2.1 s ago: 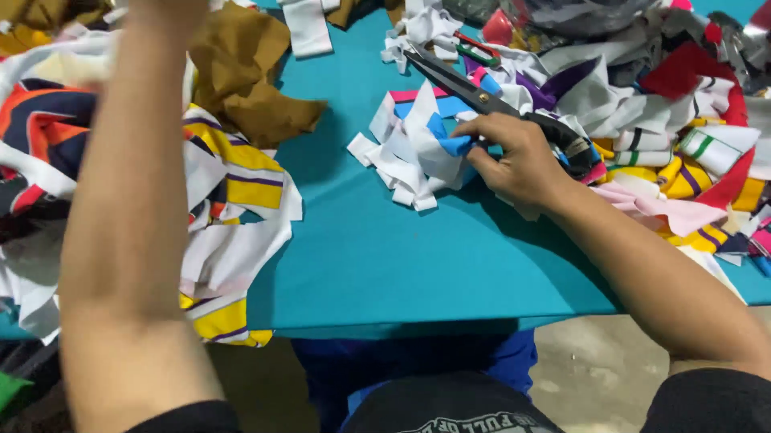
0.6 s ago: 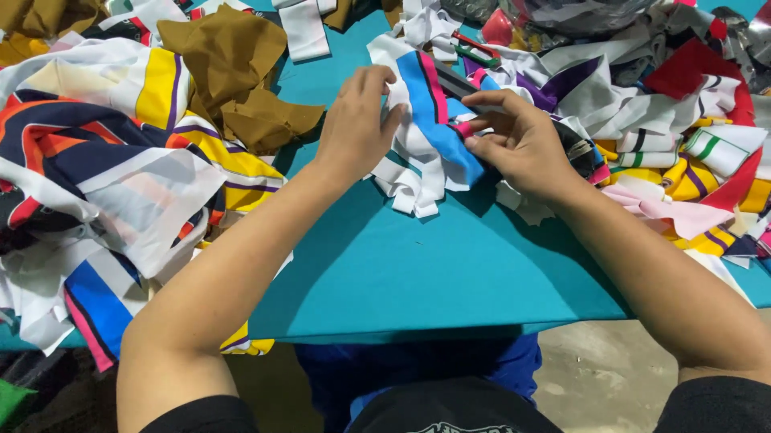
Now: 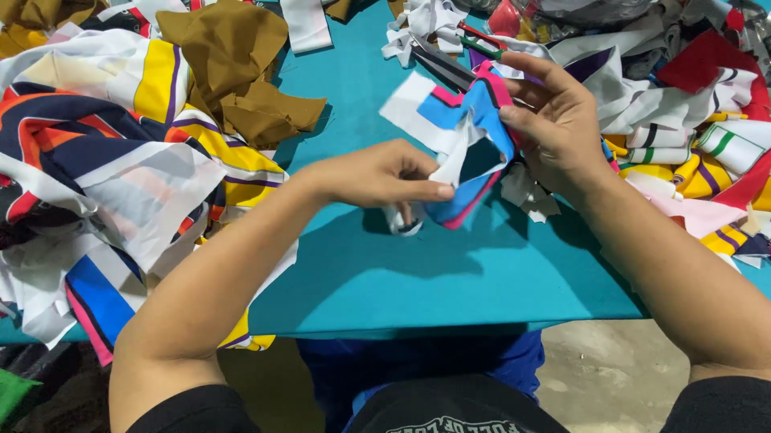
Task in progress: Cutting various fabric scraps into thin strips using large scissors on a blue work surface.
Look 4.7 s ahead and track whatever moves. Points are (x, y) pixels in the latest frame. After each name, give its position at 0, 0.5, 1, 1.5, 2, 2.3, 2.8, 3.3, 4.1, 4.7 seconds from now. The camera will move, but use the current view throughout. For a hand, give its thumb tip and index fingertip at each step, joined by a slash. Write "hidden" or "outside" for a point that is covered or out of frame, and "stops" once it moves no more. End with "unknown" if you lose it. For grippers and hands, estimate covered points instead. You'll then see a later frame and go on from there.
large black scissors: (455, 72) (455, 72) (455, 72) (455, 72) (488, 94) (502, 92) (541, 64) (452, 158) (445, 123) (461, 111)
blue, pink and white fabric scrap with trailing white strip: (479, 138) (478, 145) (446, 123) (443, 119) (438, 119) (441, 121) (432, 118) stops
left hand: (448, 193)/(411, 196) (410, 145)/(389, 185) (373, 81)/(378, 63) (404, 111)/(405, 88) (425, 159)/(431, 107) (429, 167)/(435, 123) (440, 171)/(444, 117) (463, 165)/(482, 131) (435, 125)/(458, 118) (457, 148)/(460, 125)
right hand: (501, 112)/(505, 59) (522, 109)/(513, 70) (495, 128)/(489, 97) (525, 99)/(521, 75) (492, 122)/(525, 105) (499, 117)/(538, 111) (532, 97)/(588, 83) (462, 159)/(495, 136) (498, 155)/(484, 69) (523, 119)/(527, 64)

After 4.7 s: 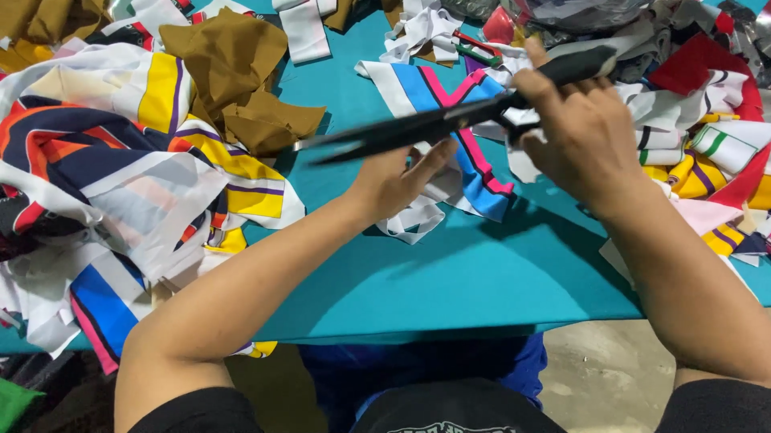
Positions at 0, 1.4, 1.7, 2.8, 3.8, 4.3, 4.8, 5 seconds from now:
large black scissors: (458, 118) (478, 97) (483, 94) (466, 95) (495, 86) (467, 94) (417, 88) (401, 54)
blue, pink and white fabric scrap with trailing white strip: (460, 144) (426, 134) (427, 134) (426, 121) (441, 125) (380, 115) (379, 133) (381, 132)
left hand: (455, 153)/(458, 131) (407, 106)/(402, 95) (426, 126)/(407, 130) (410, 108)/(408, 90) (425, 104)/(433, 91) (348, 98)/(346, 55) (339, 117)/(366, 106) (333, 112)/(361, 106)
right hand: (519, 124)/(521, 71) (464, 167)/(480, 117) (466, 163)/(479, 112) (455, 170)/(474, 107) (473, 154)/(491, 96) (483, 166)/(472, 106) (434, 145)/(432, 78) (413, 108)/(389, 25)

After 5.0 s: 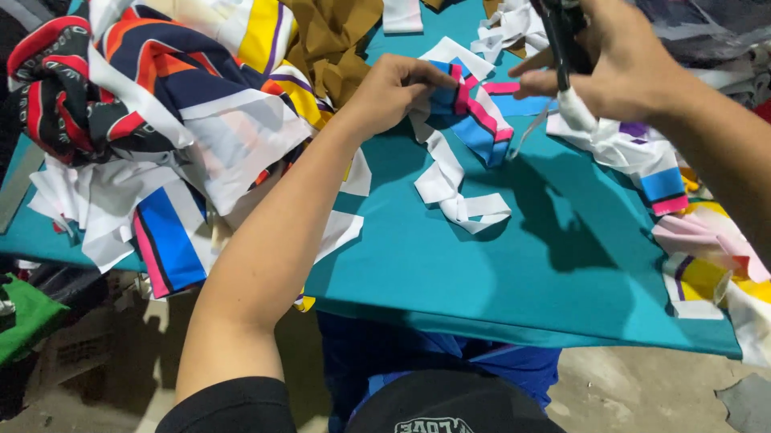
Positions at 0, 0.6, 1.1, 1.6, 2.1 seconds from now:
large black scissors: (557, 30) (503, 126) (510, 148) (506, 152) (503, 116)
blue, pink and white fabric scrap with trailing white strip: (467, 114) (453, 103) (453, 102) (448, 102) (448, 97)
left hand: (424, 85)/(454, 84) (430, 60)/(428, 27) (426, 54)/(424, 16) (429, 60)/(422, 13) (415, 51)/(401, 0)
right hand: (528, 91)/(528, 3) (568, 168)/(523, 174) (582, 189)/(503, 173) (583, 189)/(506, 175) (579, 143)/(505, 148)

